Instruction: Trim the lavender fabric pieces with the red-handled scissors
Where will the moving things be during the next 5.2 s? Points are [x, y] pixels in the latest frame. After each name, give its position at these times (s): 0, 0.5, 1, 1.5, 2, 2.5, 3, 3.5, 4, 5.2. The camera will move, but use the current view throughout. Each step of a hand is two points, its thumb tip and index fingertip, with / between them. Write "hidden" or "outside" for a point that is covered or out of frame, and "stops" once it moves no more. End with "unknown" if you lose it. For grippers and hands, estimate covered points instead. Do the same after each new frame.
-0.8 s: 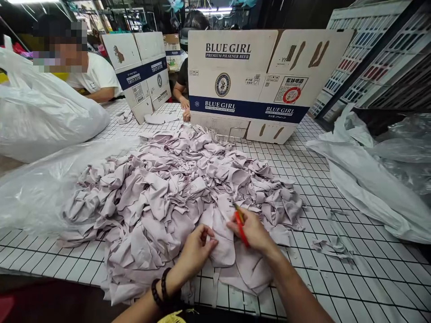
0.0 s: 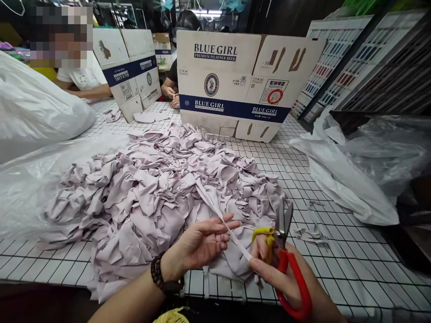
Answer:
red and yellow handled scissors: [281, 251] [279, 247] [234, 221] [216, 199] [205, 216] [219, 225] [217, 227] [218, 229] [218, 228] [227, 176]
lavender fabric piece with straps: [212, 211] [208, 208] [186, 212] [177, 204] [187, 207] stops
left hand: [225, 228]/[231, 217] [204, 215]/[211, 213] [199, 229]/[207, 234] [189, 219]/[196, 224] [182, 210]/[190, 218] [189, 214]/[193, 228] [189, 217]/[193, 228] [190, 216]/[194, 231] [190, 217]/[193, 231] [163, 173]/[159, 170]
right hand: [248, 260]/[263, 264] [254, 265]/[258, 264] [210, 229]/[219, 226] [198, 199]/[206, 199] [193, 220]/[195, 215] [210, 234]/[223, 227] [211, 231]/[221, 227] [210, 232]/[226, 231] [210, 231]/[228, 234] [211, 185]/[219, 183]

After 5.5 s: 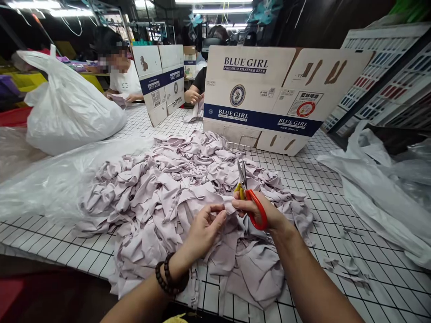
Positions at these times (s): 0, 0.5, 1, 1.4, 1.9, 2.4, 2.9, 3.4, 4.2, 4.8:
red and yellow handled scissors: [246, 195] [244, 204] [237, 224] [237, 219] [244, 239] [245, 238] [245, 240] [245, 242] [242, 235] [282, 185]
lavender fabric piece with straps: [224, 226] [222, 230] [222, 239] [220, 241] [221, 245] [221, 247] [222, 249] [222, 249] [222, 245] [222, 215]
left hand: [227, 213]/[226, 213] [233, 221]/[235, 229] [224, 217]/[227, 228] [222, 217]/[225, 230] [221, 218]/[222, 231] [221, 219]/[222, 233] [220, 221]/[222, 234] [223, 220]/[220, 237] [229, 218]/[234, 226] [218, 210]/[206, 215]
right hand: [231, 203]/[234, 200] [228, 212]/[234, 205] [219, 221]/[225, 215] [220, 220]/[224, 219] [233, 241]/[244, 239] [237, 235]/[248, 236] [238, 237]/[246, 238] [237, 239]/[250, 247] [223, 239]/[230, 228] [262, 189]/[271, 191]

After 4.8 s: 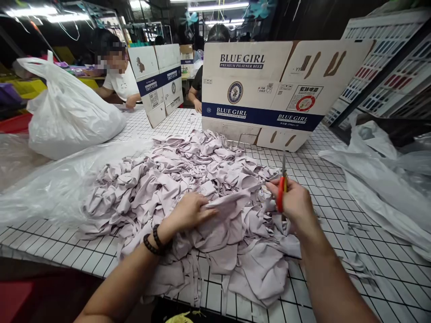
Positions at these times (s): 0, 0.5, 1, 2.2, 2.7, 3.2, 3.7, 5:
red and yellow handled scissors: [282, 184] [273, 200] [264, 218] [263, 201] [266, 218] [255, 195] [270, 184] [299, 232]
lavender fabric piece with straps: [224, 215] [209, 208] hidden [176, 207] [176, 231] [176, 231] [176, 231] hidden
lavender fabric piece with straps: hidden hidden hidden hidden hidden [231, 167] [215, 183] [253, 225]
left hand: [218, 211]/[207, 216] [191, 174]/[217, 172] unknown

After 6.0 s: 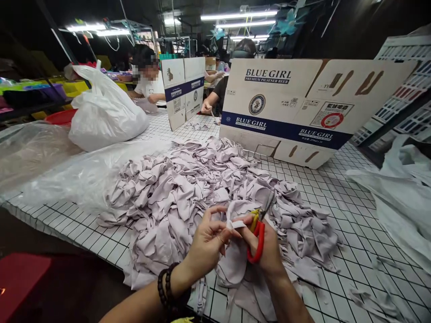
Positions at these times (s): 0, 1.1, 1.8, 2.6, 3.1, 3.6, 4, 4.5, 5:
red and yellow handled scissors: [259, 229] [259, 262] [259, 264] [266, 247] [298, 263] [302, 263] [305, 263] [318, 262] [350, 204]
lavender fabric piece with straps: [237, 229] [249, 227] [248, 226] [245, 230] [242, 246] [229, 238] [254, 251] [262, 249] [290, 237]
left hand: [237, 229]/[239, 239] [240, 234]/[238, 248] [243, 234]/[239, 250] [232, 243]/[233, 258] [221, 291]/[213, 307] [226, 200]/[232, 199] [232, 221]/[247, 217] [256, 211]/[241, 225] [273, 252]/[262, 258]
right hand: [234, 223]/[241, 226] [244, 263]/[264, 263] [249, 259]/[270, 272] [255, 250]/[264, 244] [277, 247]/[285, 252] unknown

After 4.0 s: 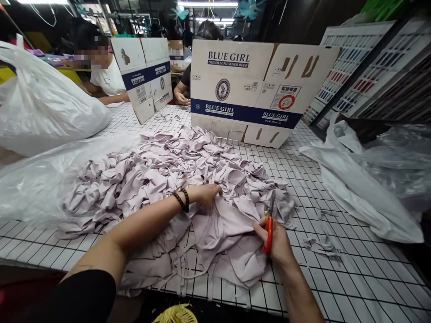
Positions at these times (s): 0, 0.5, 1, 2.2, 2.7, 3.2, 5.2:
red and yellow handled scissors: [269, 226] [277, 223] [294, 169] [243, 228] [238, 231] [238, 232] [254, 206]
lavender fabric piece with straps: [229, 226] [234, 223] [250, 206] [220, 225] [217, 230] [216, 231] hidden
left hand: [209, 205]/[222, 199] [227, 191]/[216, 206] [235, 222]/[228, 229] [222, 207]/[220, 220] [215, 214]/[216, 226] [218, 213]/[218, 226] [214, 168]/[210, 165]
right hand: [251, 220]/[261, 226] [256, 217]/[266, 222] [262, 174]/[269, 174] [230, 236]/[242, 229] [225, 234]/[243, 234] [228, 232]/[245, 238] [238, 209]/[243, 218]

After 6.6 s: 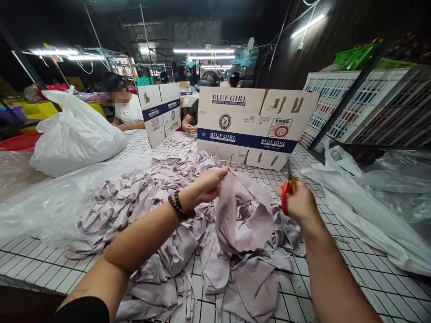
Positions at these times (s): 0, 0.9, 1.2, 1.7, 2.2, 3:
red and yellow handled scissors: [288, 188] [292, 251] [302, 263] [307, 261] [289, 226] [253, 233]
lavender fabric piece with straps: [242, 214] [252, 237] [260, 247] [262, 250] [246, 221] [234, 224]
left hand: [229, 170]/[231, 174] [229, 221]/[230, 216] [237, 232]/[239, 226] [238, 232]/[236, 243] [234, 186]/[233, 190] [219, 237]/[227, 248]
right hand: [268, 188]/[281, 190] [273, 248]/[283, 249] [284, 267]/[291, 262] [285, 262]/[294, 259] [266, 224]/[273, 226] [236, 229]/[243, 226]

